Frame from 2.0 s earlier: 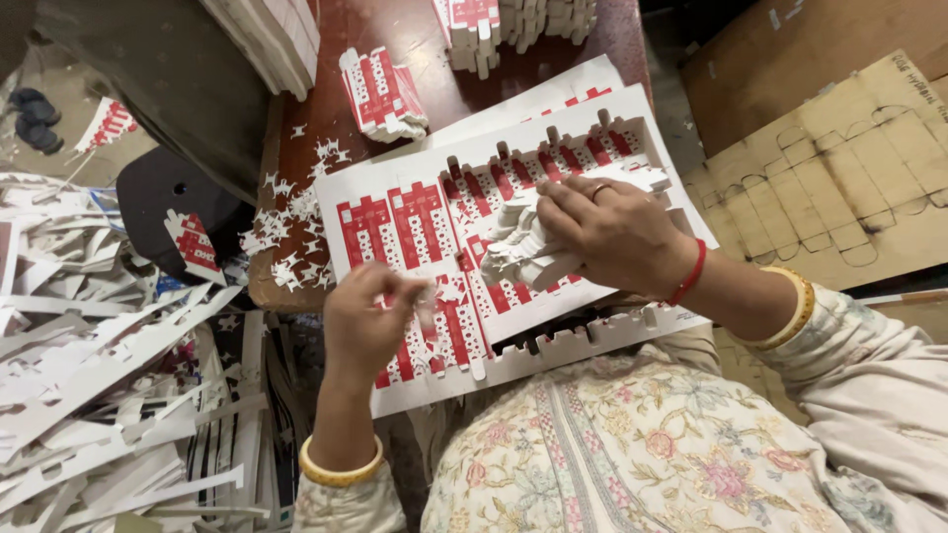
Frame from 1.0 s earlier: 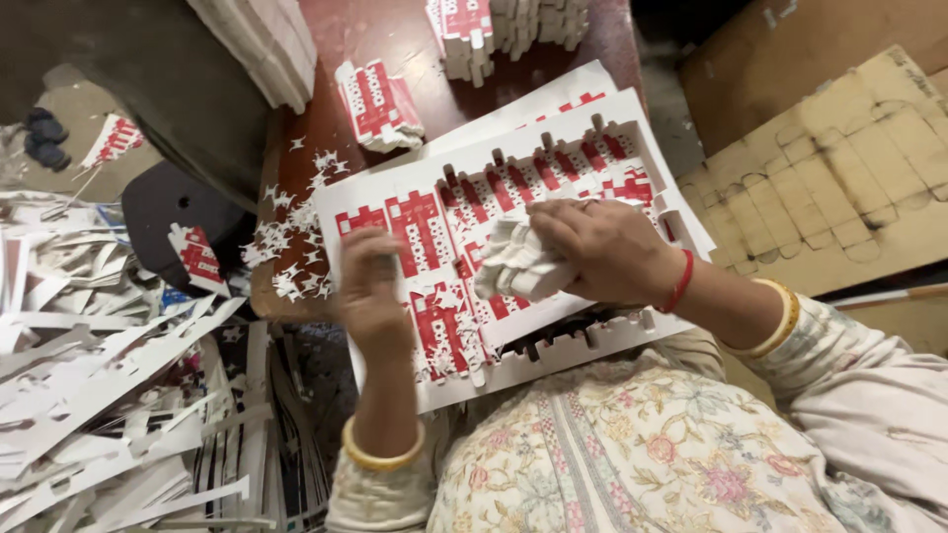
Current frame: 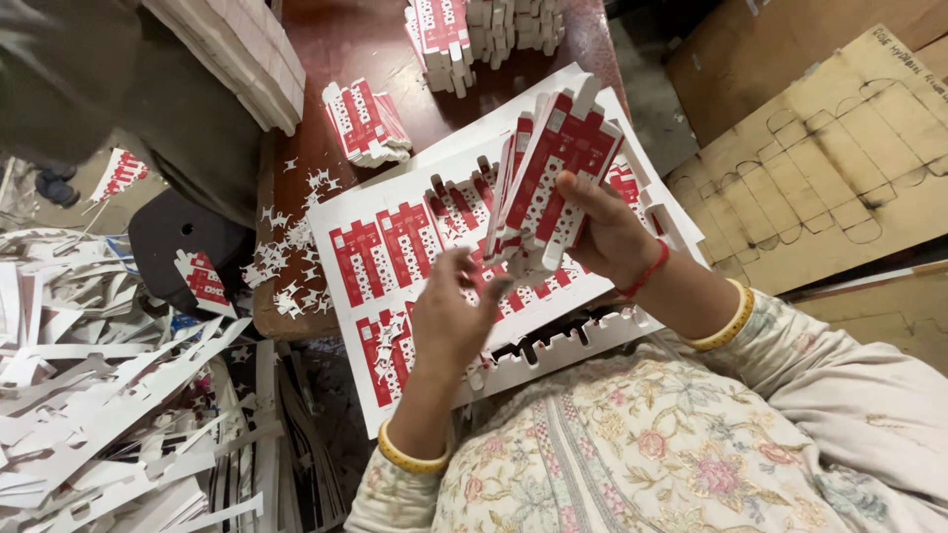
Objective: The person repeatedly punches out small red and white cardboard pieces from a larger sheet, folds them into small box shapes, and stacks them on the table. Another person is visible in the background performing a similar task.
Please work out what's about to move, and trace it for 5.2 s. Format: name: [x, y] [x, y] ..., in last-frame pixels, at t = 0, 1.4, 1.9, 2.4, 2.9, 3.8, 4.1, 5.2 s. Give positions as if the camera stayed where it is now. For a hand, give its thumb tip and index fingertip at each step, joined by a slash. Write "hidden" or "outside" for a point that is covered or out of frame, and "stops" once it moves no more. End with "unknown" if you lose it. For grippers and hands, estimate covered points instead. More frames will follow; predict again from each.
thick bundle of red and white carton blanks: [552, 181] [530, 200] [540, 212] [545, 225] [540, 227] [531, 266] [526, 276] [567, 325]
left hand: [509, 279]/[475, 261] [463, 241]/[450, 209] [506, 242]/[491, 214] [510, 245]/[490, 235] [495, 228]/[479, 229] [481, 270]/[467, 271] [317, 228]/[326, 230] [501, 341]/[489, 330]
right hand: [566, 179]/[529, 167] [550, 249]/[558, 187] [553, 258]/[573, 192] [557, 255]/[579, 195] [550, 272]/[566, 205] [552, 312]/[552, 246] [554, 323]/[552, 248] [620, 356]/[569, 289]

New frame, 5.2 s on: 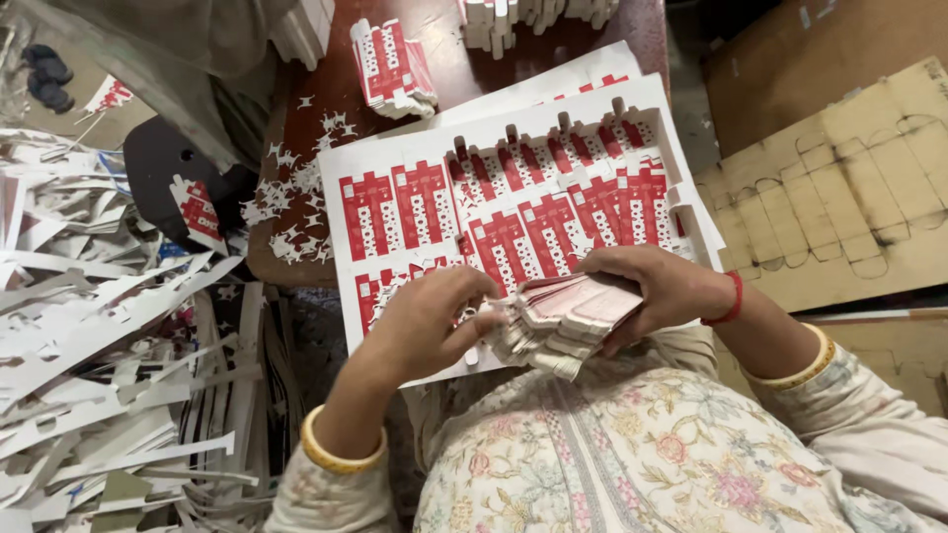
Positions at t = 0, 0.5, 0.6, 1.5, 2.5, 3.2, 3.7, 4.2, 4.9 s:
thick bundle of red and white carton blanks: [566, 317] [566, 322] [571, 305] [545, 290] [534, 339] [545, 315] [531, 304] [561, 308] [558, 286]
left hand: [498, 323]/[486, 310] [467, 316]/[470, 311] [359, 247]/[361, 253] [459, 310]/[451, 278] [467, 353]/[451, 350] [202, 407]/[203, 402] [469, 373]/[454, 355] [517, 351]/[492, 328] [370, 342]/[365, 318]
right hand: [613, 356]/[573, 281] [625, 363]/[569, 296] [617, 352]/[574, 282] [585, 327]/[568, 254] [577, 340]/[544, 297] [583, 356]/[568, 280] [563, 343]/[558, 274] [577, 333]/[586, 273] [585, 334]/[602, 253]

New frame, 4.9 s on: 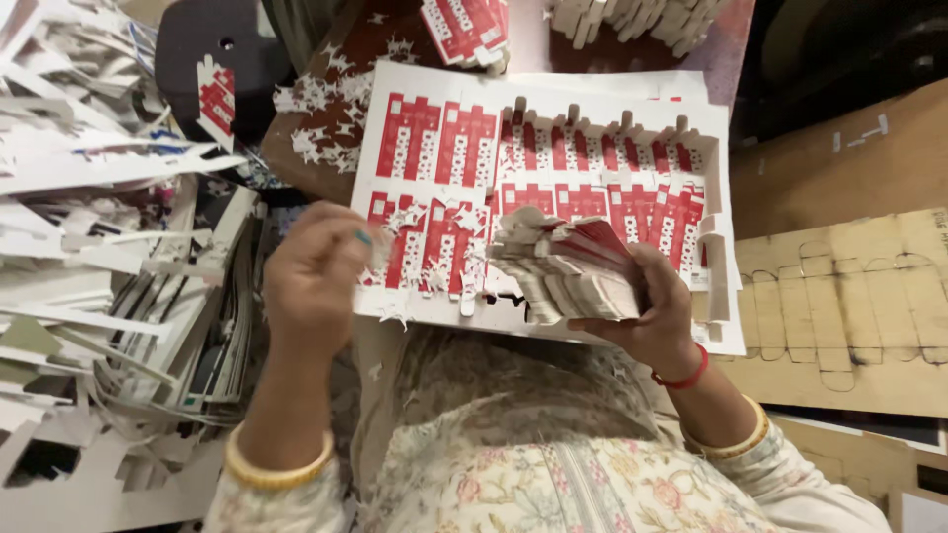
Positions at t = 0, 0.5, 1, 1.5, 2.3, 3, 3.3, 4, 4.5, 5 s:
thick bundle of red and white carton blanks: [566, 269] [557, 285] [557, 320] [557, 330] [542, 313] [519, 307] [522, 308] [526, 309] [431, 153] [442, 155]
left hand: [367, 238]/[371, 213] [470, 286]/[471, 268] [477, 311]/[473, 306] [476, 312]/[486, 314] [468, 317]/[469, 310] [427, 293]/[413, 298] [394, 279]/[382, 246] [415, 265]/[421, 261] [430, 232]/[349, 92] [448, 209]/[393, 120]
right hand: [575, 329]/[623, 248] [565, 330]/[608, 250] [563, 347]/[594, 277] [572, 344]/[597, 276] [554, 383]/[560, 295] [532, 370]/[564, 285] [534, 367]/[565, 286] [540, 369]/[566, 283] [458, 202]/[464, 125] [460, 208]/[455, 94]

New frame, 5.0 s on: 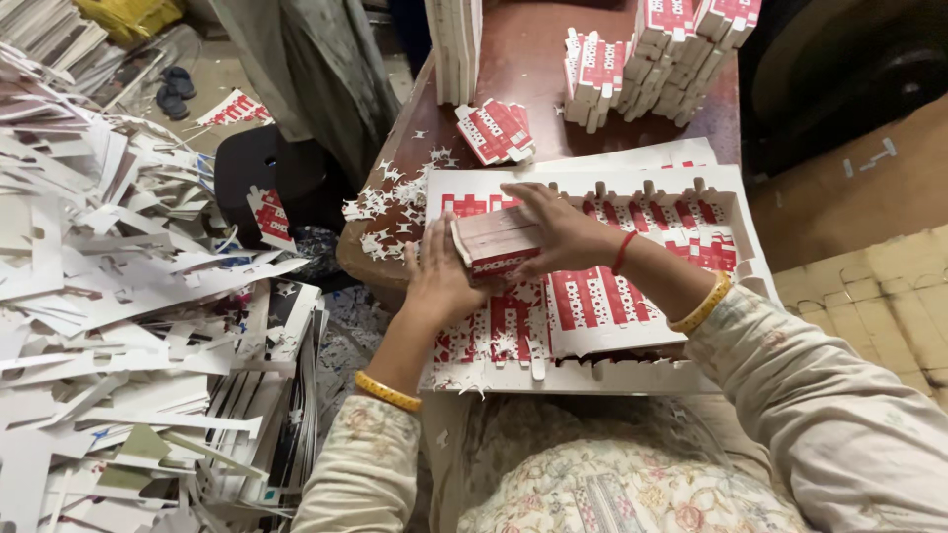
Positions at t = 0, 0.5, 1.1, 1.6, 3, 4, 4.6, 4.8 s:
thick bundle of red and white carton blanks: [498, 240] [493, 246] [400, 145] [410, 145] [398, 130] [414, 136] stops
left hand: [507, 285]/[450, 216] [494, 278]/[458, 242] [374, 152]/[391, 144] [415, 141]/[393, 189] [383, 146]/[365, 130] [392, 270]/[384, 265] [441, 192]/[432, 202] [420, 190]/[398, 189]
right hand: [520, 284]/[504, 189] [519, 265]/[514, 217] [640, 160]/[625, 144] [717, 308]/[678, 275] [639, 297]/[630, 275] [527, 249]/[522, 238] [554, 305]/[545, 284] [542, 308]/[537, 286]

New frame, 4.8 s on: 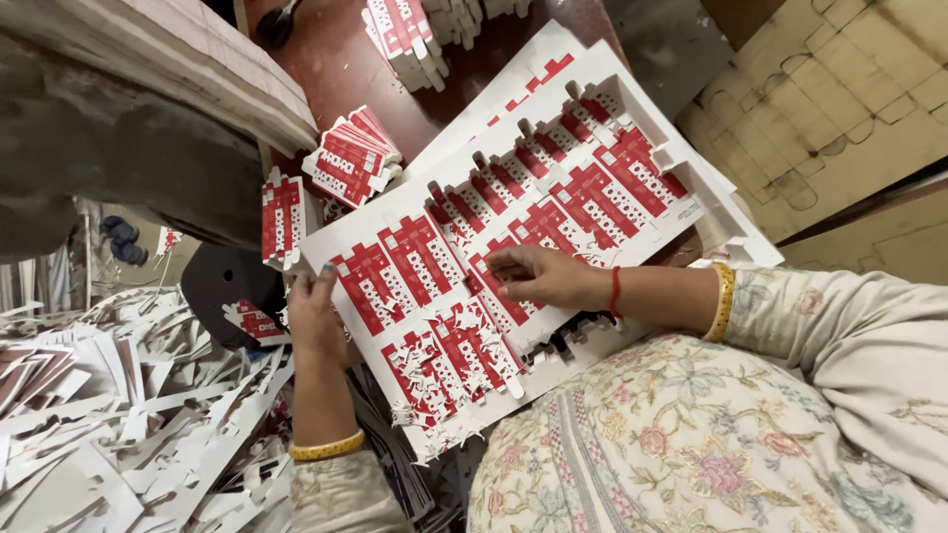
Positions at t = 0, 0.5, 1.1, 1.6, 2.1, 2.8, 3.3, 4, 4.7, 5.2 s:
stack of large die-cut printed sheets: [511, 252] [513, 237] [513, 232] [521, 239] [523, 258] [527, 246] [527, 246] [524, 217] [519, 195] [530, 216]
bundle of red and white carton blanks: hidden hidden hidden hidden [443, 318] [457, 277] [452, 259] [452, 247] [448, 209] [458, 201]
left hand: [327, 262]/[314, 264] [306, 277]/[317, 258] [393, 240]/[295, 180] [469, 269]/[397, 273] [445, 249]/[416, 263] [341, 276]/[356, 182] [465, 270]/[439, 255] [468, 264]/[435, 244] [463, 223]/[459, 185] [478, 217]/[479, 190]
right hand: [502, 291]/[490, 263] [447, 277]/[455, 228] [399, 279]/[402, 261] [437, 312]/[432, 290] [453, 341]/[443, 305] [465, 309]/[446, 265] [471, 288]/[450, 239] [505, 291]/[507, 268] [525, 264]/[512, 247] [511, 281]/[504, 272]

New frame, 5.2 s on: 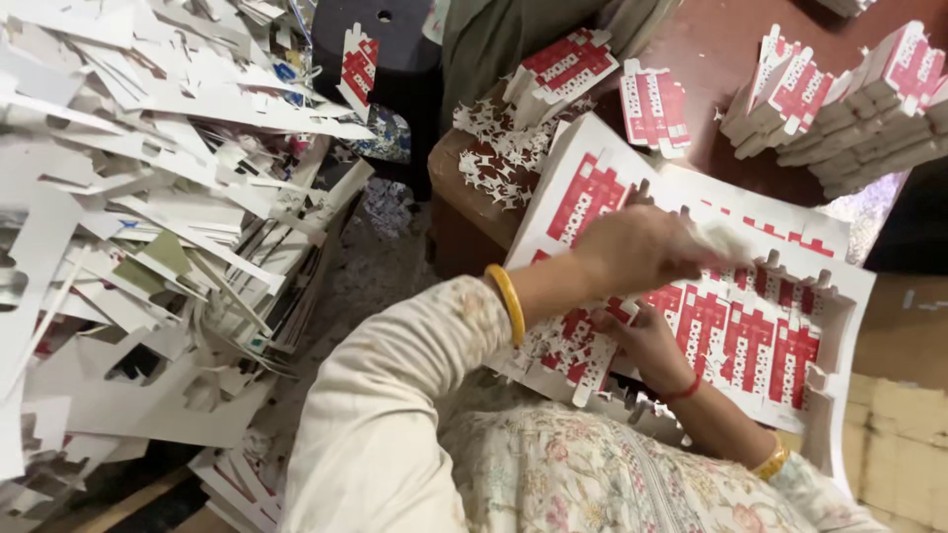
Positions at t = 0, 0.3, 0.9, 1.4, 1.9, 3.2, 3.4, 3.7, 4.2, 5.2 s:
stack of large die-cut printed sheets: [674, 303] [668, 295] [666, 308] [673, 326] stops
bundle of red and white carton blanks: [708, 249] [669, 361] [684, 245] [597, 233] [497, 307] [518, 394] [481, 373] [561, 339] [564, 342] [787, 414]
left hand: [710, 275]/[726, 262] [673, 363]/[668, 344] [695, 256]/[688, 245] [601, 196]/[607, 204] [510, 292]/[529, 289] [534, 394]/[515, 380] [510, 362]/[496, 360] [581, 318]/[562, 319] [591, 212]/[545, 226] [591, 230]/[593, 202]
right hand: [602, 317]/[598, 304] [608, 328]/[602, 311] [576, 334]/[589, 319] [580, 321]/[573, 314] [598, 306]/[573, 310] [590, 307]/[565, 311] [591, 305]/[566, 309] [617, 304]/[568, 312] [579, 351]/[595, 294] [824, 438]/[787, 381]

